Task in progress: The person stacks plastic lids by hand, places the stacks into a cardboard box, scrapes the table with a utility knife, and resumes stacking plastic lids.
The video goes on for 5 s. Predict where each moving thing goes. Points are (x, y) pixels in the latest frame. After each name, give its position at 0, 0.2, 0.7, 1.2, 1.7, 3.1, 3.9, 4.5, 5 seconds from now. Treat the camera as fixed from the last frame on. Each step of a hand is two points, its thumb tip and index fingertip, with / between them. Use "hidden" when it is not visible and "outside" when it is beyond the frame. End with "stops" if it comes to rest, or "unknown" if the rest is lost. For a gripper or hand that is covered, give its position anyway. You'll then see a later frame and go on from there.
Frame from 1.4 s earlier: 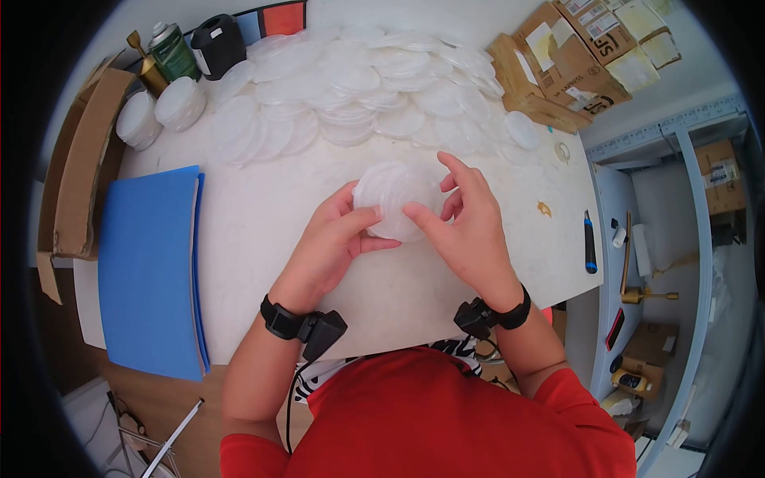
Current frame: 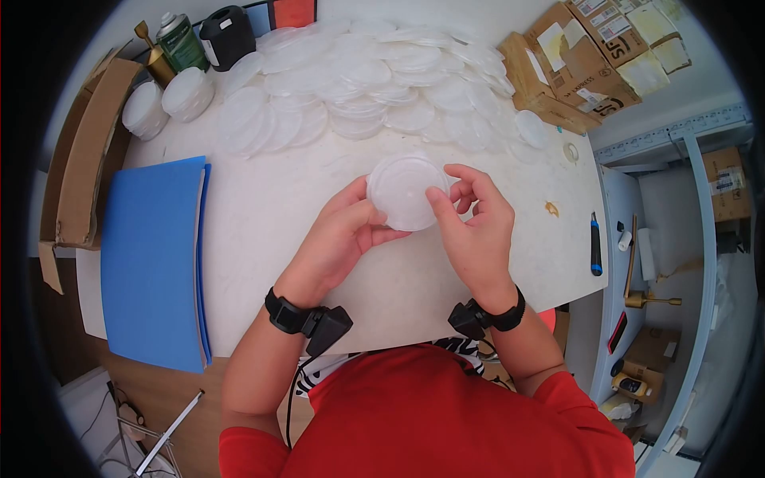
stack of translucent plastic lids: (406, 192) (406, 193) (406, 202) (402, 205) (396, 206) (396, 199) stops
translucent round plastic lid: (532, 128) (532, 128) (532, 128) (532, 128) (534, 127) (438, 152) (444, 156) stops
left hand: (383, 208)/(401, 177) (383, 208)/(402, 179) (401, 204)/(405, 184) (407, 208)/(406, 186) (400, 209)/(397, 184) (388, 190)/(393, 179) unknown
right hand: (431, 194)/(448, 169) (433, 194)/(447, 175) (429, 198)/(431, 168) (425, 202)/(429, 168) (524, 136)/(551, 119) (459, 162)/(442, 134) (460, 172)/(441, 147) stops

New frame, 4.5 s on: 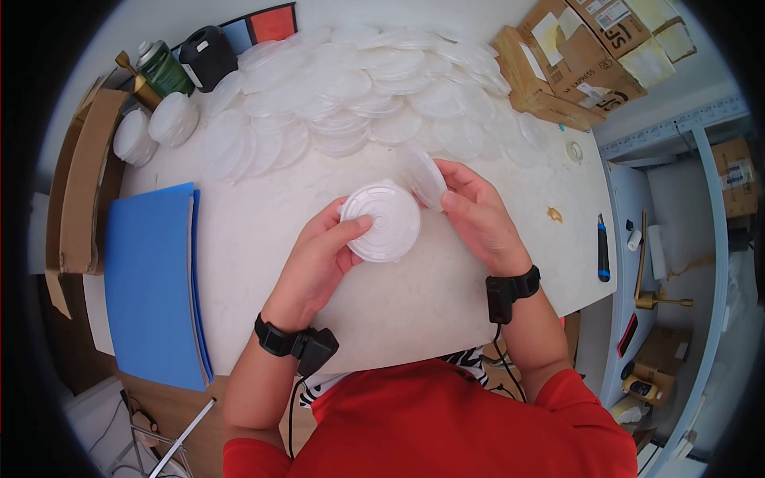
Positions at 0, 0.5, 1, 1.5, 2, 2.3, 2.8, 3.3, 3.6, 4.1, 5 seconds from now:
stack of translucent plastic lids: (381, 221) (382, 218) (367, 208) (373, 209) (376, 241) (380, 262) (383, 267) (380, 237) (377, 224) (397, 213) (394, 219)
translucent round plastic lid: (423, 177) (422, 178) (421, 177) (423, 182) (383, 244) (370, 273) (375, 274) hidden hidden hidden hidden
left hand: (369, 213)/(378, 198) (367, 214)/(378, 197) (360, 218)/(368, 189) (351, 203)/(372, 188) (343, 187)/(383, 208) (350, 194)/(392, 232) (349, 191)/(398, 230) (351, 195)/(390, 212) (338, 186)/(377, 195) (377, 215)/(383, 201) (376, 228)/(372, 196)
right hand: (441, 193)/(424, 162) (442, 192)/(425, 164) (426, 215)/(430, 162) (427, 222)/(438, 163) (425, 280)/(404, 225) (418, 301)/(387, 260) (421, 302)/(386, 267) (431, 225)/(429, 177) (405, 231)/(396, 188) (418, 223)/(417, 175) (410, 234)/(420, 175)

